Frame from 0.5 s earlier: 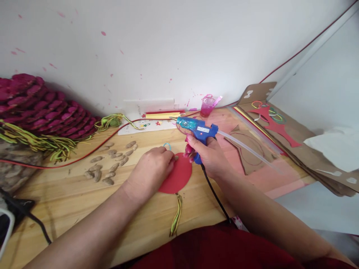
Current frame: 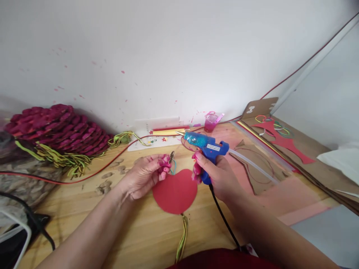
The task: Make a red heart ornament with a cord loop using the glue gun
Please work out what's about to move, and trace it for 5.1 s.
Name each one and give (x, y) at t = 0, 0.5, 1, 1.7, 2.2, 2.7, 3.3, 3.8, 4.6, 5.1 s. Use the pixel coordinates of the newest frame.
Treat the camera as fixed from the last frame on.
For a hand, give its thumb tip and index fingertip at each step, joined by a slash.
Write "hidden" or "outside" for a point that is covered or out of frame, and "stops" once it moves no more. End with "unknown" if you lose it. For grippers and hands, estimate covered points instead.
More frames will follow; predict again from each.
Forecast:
blue hot glue gun: (208, 147) (207, 154) (202, 160) (201, 160) (202, 160) stops
small brown peanut shell: (171, 157) (164, 151) (162, 149) (161, 149) (162, 149) (164, 151) stops
left hand: (171, 161)/(169, 162) (165, 154)/(163, 157) (161, 151)/(160, 154) (160, 151)/(160, 154) (161, 151)/(161, 153) (165, 152)/(162, 156) stops
right hand: (195, 153)/(195, 157) (194, 160)/(190, 165) (189, 167)/(189, 170) (189, 169)/(188, 170) (190, 168)/(190, 171) (191, 167)/(190, 169) (192, 167)/(191, 173) (191, 167)/(191, 170) (192, 167)/(192, 170) (192, 166)/(192, 166)

